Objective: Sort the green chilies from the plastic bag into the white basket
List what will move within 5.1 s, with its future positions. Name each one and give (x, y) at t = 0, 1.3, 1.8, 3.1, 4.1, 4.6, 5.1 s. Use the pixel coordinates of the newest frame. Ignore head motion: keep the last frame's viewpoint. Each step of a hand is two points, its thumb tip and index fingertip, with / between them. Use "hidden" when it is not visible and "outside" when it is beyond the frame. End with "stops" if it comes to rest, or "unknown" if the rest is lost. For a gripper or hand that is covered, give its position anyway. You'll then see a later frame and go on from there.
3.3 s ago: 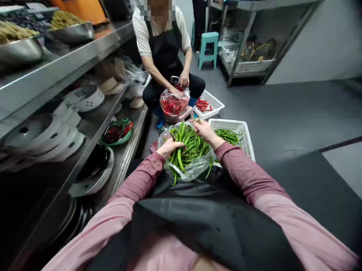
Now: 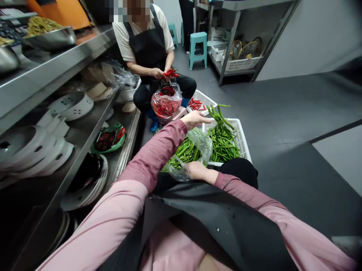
bunch of green chilies: hidden hidden hidden (182, 145) (183, 145) (182, 145) (170, 140)
left hand: (214, 115)/(210, 114) (194, 154)/(192, 151) (181, 153)/(183, 149) (185, 156)/(182, 148) (185, 159)/(176, 148) (180, 154)/(178, 148) unknown
right hand: (183, 172)/(184, 171) (195, 138)/(198, 138) (191, 141)/(194, 142) (179, 143)/(175, 140) (180, 148)/(174, 149) (183, 146)/(180, 144) (195, 132)/(188, 124)

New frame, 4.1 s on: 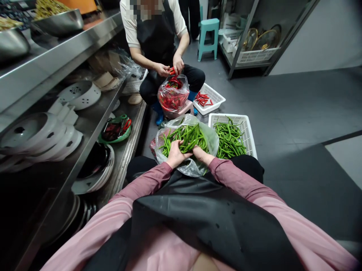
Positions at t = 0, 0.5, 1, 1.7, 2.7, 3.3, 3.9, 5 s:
bunch of green chilies: (188, 140) (188, 140) (176, 134) (155, 124) (167, 120) (171, 125) (170, 122) (172, 127)
left hand: (190, 154)/(182, 142) (185, 149)/(184, 142) unknown
right hand: (186, 142)/(180, 144) (189, 141)/(185, 139) (201, 127)/(195, 119) (198, 143)/(188, 137) (181, 132)/(182, 135) (186, 125)/(186, 129) (182, 133)/(182, 131) (184, 138)/(181, 136)

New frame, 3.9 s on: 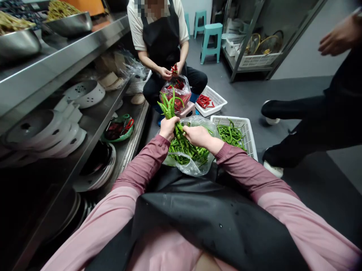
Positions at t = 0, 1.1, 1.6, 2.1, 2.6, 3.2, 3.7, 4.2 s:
left hand: (179, 119)/(176, 119) (175, 119)/(174, 120) (178, 122)/(178, 123) (177, 121)/(174, 123) (175, 123)/(173, 123) (170, 120)/(168, 120) stops
right hand: (185, 133)/(185, 131) (187, 139)/(183, 136) (185, 136)/(184, 131) (182, 131)/(180, 129) (186, 129)/(187, 126) (190, 140)/(190, 141) (195, 128)/(196, 129) (187, 139)/(189, 142)

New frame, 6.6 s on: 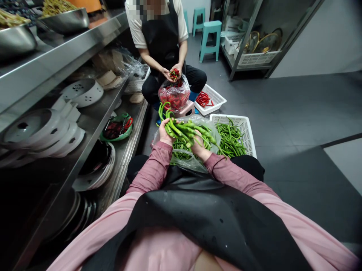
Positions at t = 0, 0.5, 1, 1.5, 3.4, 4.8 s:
bunch of green chilies: (176, 130) (165, 130) (158, 124) (156, 127) (236, 131) hidden
left hand: (169, 119)/(173, 120) (156, 120)/(160, 121) (149, 116)/(151, 117) (150, 120)/(151, 121) (221, 111)/(217, 111) unknown
right hand: (182, 133)/(181, 132) (193, 139)/(192, 137) (191, 141)/(189, 146) (195, 134)/(195, 138) (186, 153)/(187, 152) (211, 151)/(212, 144)

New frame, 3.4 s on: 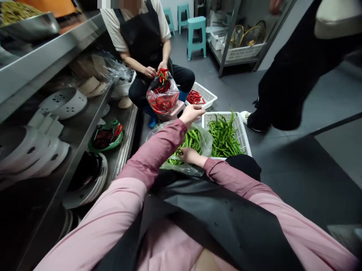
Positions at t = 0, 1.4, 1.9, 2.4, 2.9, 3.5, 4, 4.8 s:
bunch of green chilies: hidden (197, 146) (192, 143) (188, 145) (188, 144) (188, 147) (184, 148) (186, 142)
right hand: (178, 156)/(179, 154) (203, 152)/(204, 144) (194, 150)/(198, 133) (186, 150)/(186, 144) (193, 139)/(192, 138) (189, 139)/(189, 139) (186, 139)/(186, 137) (188, 117)/(192, 120)

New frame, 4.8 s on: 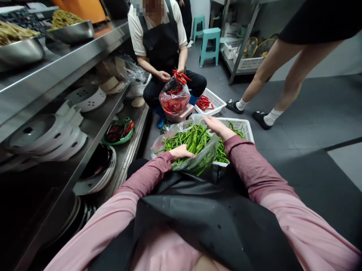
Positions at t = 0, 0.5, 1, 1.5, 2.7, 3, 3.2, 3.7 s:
bunch of green chilies: (195, 143) (167, 131) (179, 128) (184, 133) (159, 119) (159, 120) (158, 119) (164, 127)
left hand: (194, 158)/(195, 154) (175, 138)/(175, 139) (187, 139)/(184, 136) (189, 144)/(186, 140) (160, 109)/(160, 113) (159, 106)/(159, 112) (156, 104)/(156, 110) (164, 112)/(162, 116)
right hand: (199, 119)/(202, 123) (192, 147)/(193, 146) (189, 126)/(186, 120) (186, 124)/(190, 127) (195, 134)/(193, 135) (191, 134)/(190, 135) (187, 141)/(190, 141) (186, 135)/(186, 140)

